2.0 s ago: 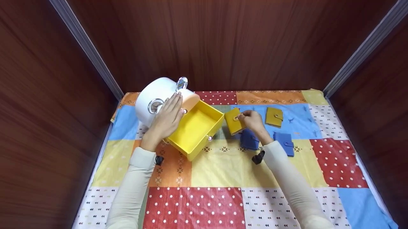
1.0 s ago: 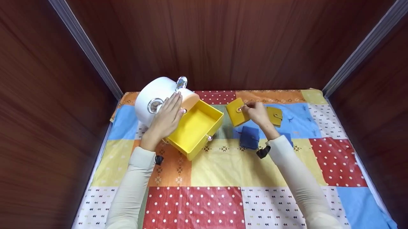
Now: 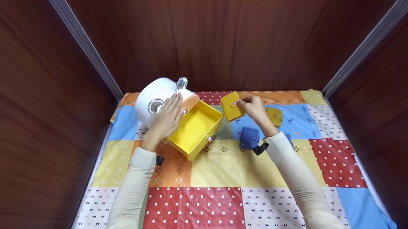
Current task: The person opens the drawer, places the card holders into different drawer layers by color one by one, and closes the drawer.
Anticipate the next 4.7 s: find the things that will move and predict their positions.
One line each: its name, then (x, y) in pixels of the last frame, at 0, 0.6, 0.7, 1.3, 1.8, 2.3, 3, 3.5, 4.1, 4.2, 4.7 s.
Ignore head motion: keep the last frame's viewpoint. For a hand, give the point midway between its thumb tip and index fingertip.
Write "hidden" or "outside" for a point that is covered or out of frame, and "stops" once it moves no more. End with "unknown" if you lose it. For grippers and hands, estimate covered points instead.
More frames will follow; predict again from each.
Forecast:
yellow card holder: (232, 106) (225, 107) (223, 107) (216, 111) (209, 114) (202, 116) (195, 121) (191, 126) (191, 132) stops
right hand: (240, 99) (233, 100) (232, 100) (224, 104) (216, 106) (210, 109) (202, 115) (198, 120) (201, 120) stops

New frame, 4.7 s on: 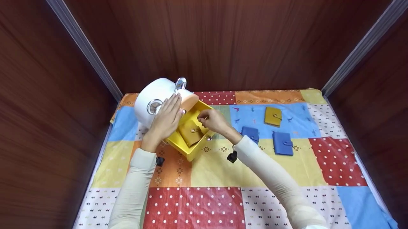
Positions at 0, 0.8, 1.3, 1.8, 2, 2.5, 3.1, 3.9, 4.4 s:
right hand: (202, 117) (225, 103) (250, 97) (265, 99) (269, 101) (277, 106) (283, 114) (280, 120) (280, 122)

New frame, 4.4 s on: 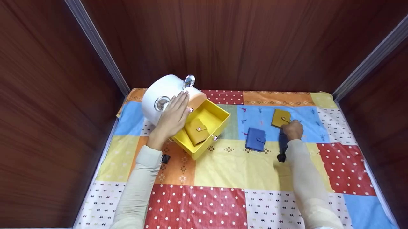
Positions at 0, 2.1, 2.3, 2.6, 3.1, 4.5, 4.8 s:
right hand: (288, 125) (287, 119) (290, 119) (290, 119) (290, 117) (289, 111) (287, 109)

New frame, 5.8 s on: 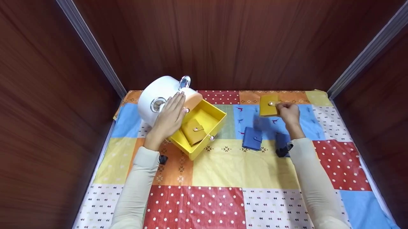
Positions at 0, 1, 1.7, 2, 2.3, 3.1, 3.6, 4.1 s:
yellow card holder: (269, 105) (264, 101) (259, 100) (257, 100) (254, 100) (248, 99) (244, 99) (239, 99)
right hand: (280, 103) (276, 98) (271, 97) (269, 96) (266, 96) (260, 95) (256, 95) (251, 95)

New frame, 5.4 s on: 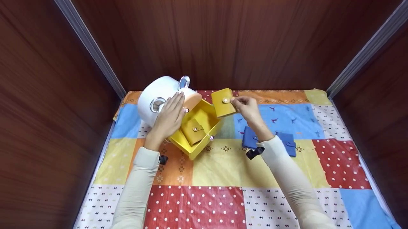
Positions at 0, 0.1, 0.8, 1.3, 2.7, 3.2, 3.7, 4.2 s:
yellow card holder: (224, 102) (222, 103) (216, 105) (211, 109) (203, 117) (201, 120) stops
right hand: (234, 98) (233, 98) (226, 101) (221, 105) (211, 112) (208, 114) (212, 112) (214, 112)

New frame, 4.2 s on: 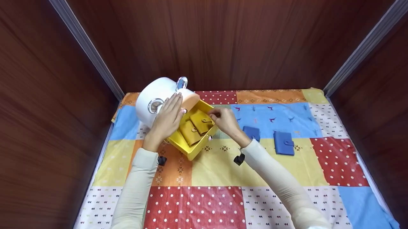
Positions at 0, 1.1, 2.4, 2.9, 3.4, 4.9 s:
right hand: (212, 112) (224, 118) (212, 137) (211, 139) (211, 138) (208, 135)

